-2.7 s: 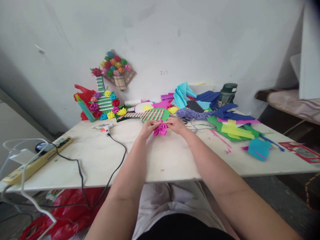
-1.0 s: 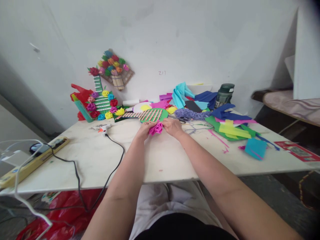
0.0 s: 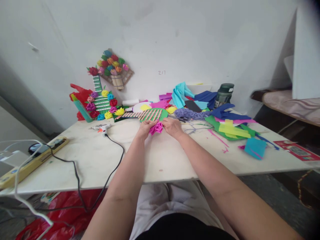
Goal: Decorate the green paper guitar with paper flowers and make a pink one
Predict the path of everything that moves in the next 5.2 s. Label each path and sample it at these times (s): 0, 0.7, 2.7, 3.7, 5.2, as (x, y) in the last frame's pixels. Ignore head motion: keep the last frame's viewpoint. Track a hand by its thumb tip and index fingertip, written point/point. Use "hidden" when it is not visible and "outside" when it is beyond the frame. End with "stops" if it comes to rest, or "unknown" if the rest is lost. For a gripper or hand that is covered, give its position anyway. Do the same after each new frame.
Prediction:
pink paper flower: (157, 128) (157, 126) (161, 123) (163, 130) (163, 125)
left hand: (158, 122)/(155, 125) (158, 125)/(157, 122) (161, 123)/(159, 115) (162, 124)/(162, 119) (159, 124)/(157, 114)
right hand: (163, 124)/(160, 125) (163, 122)/(159, 121) (166, 117)/(171, 123) (167, 121)/(170, 125) (168, 119)/(173, 123)

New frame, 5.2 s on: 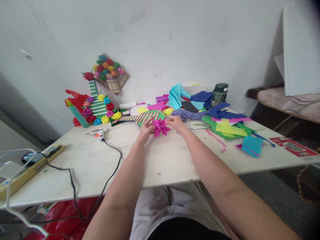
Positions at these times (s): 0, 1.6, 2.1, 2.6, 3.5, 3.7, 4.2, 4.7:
pink paper flower: (161, 127) (159, 135) (160, 134) (160, 135) (158, 133) (158, 134) stops
left hand: (156, 127)/(154, 116) (161, 128)/(158, 125) (162, 129)/(158, 128) (162, 130)/(159, 130) (158, 127)/(156, 127) (158, 127)/(157, 127) (160, 128)/(158, 128) (160, 129)/(158, 128)
right hand: (165, 121)/(170, 124) (160, 125)/(161, 126) (165, 126)/(161, 127) unknown

